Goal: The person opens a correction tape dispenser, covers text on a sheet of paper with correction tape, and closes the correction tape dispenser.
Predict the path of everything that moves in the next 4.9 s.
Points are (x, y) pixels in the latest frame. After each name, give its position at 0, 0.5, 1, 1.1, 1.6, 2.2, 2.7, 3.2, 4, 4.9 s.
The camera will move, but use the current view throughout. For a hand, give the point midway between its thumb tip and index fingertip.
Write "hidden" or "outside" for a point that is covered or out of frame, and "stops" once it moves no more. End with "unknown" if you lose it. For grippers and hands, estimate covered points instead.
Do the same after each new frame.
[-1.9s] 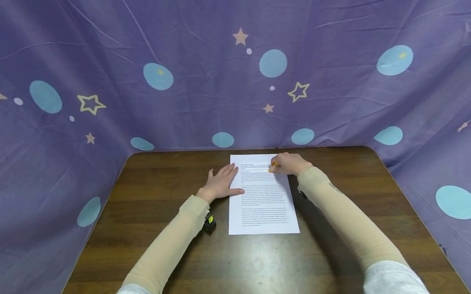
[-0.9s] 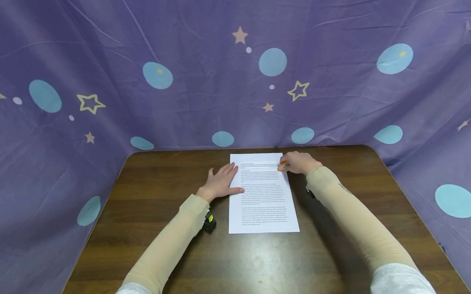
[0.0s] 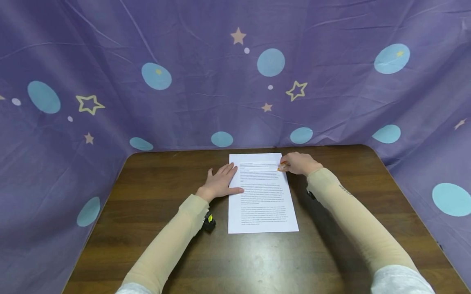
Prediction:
orange correction tape dispenser: (282, 166) (279, 164) (257, 165) (253, 166) (245, 168) (244, 169) (246, 168) (251, 168) (259, 168) (271, 168)
right hand: (277, 169) (272, 168) (250, 169) (247, 170) (239, 171) (237, 171) (239, 171) (245, 172) (253, 172) (266, 171)

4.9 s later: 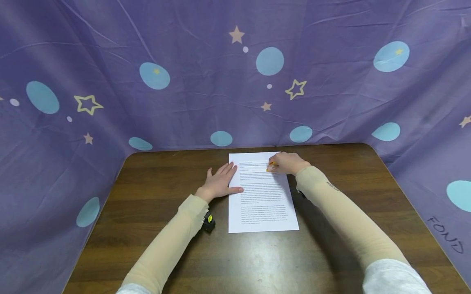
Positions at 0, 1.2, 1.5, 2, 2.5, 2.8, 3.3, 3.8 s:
orange correction tape dispenser: (271, 167) (283, 165) (283, 165) (283, 166) (279, 166) (270, 168) (254, 172) (251, 172)
right hand: (266, 170) (278, 168) (278, 168) (278, 169) (275, 170) (265, 172) (249, 176) (247, 176)

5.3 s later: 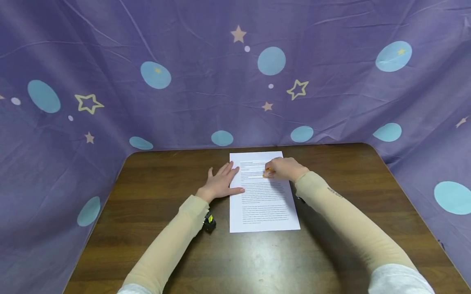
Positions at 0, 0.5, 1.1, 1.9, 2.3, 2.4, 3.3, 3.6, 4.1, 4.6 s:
orange correction tape dispenser: (267, 171) (274, 172) (281, 171) (285, 172) (284, 167) (282, 167) (265, 172) stops
right hand: (263, 176) (270, 175) (277, 174) (281, 174) (279, 170) (277, 169) (259, 177) stops

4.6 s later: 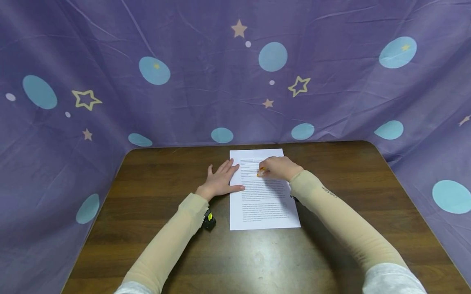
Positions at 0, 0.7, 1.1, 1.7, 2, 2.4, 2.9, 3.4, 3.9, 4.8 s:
orange correction tape dispenser: (262, 171) (266, 171) (270, 171) (275, 171) (279, 171) (283, 170) (285, 171) (286, 172) (275, 167) (245, 174)
right hand: (257, 177) (262, 176) (265, 176) (270, 176) (274, 176) (278, 175) (282, 174) (282, 174) (270, 171) (241, 177)

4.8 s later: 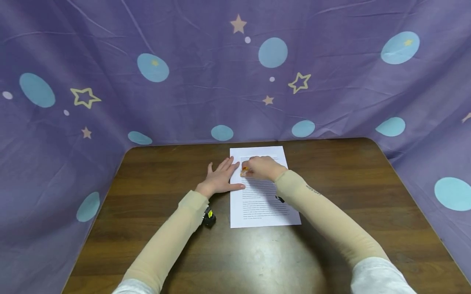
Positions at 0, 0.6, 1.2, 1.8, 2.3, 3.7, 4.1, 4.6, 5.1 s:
orange correction tape dispenser: (245, 171) (245, 171) (251, 171) (243, 171) (245, 171) (246, 173) (246, 175) (250, 174) (257, 174)
right hand: (241, 175) (240, 175) (246, 175) (238, 175) (241, 175) (242, 177) (241, 178) (246, 178) (253, 178)

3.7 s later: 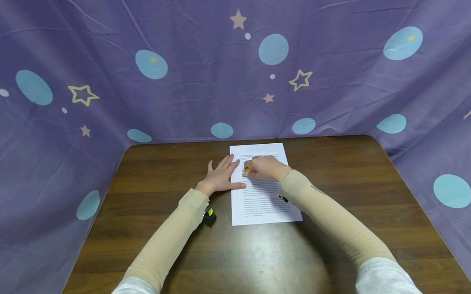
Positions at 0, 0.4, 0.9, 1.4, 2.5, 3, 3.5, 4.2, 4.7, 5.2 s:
orange correction tape dispenser: (247, 171) (246, 173) (250, 172) (257, 172) (276, 170) (285, 170) (286, 170) (275, 171) (263, 173) (259, 174)
right hand: (242, 175) (241, 176) (246, 176) (253, 176) (273, 174) (280, 174) (282, 173) (271, 175) (259, 177) (255, 177)

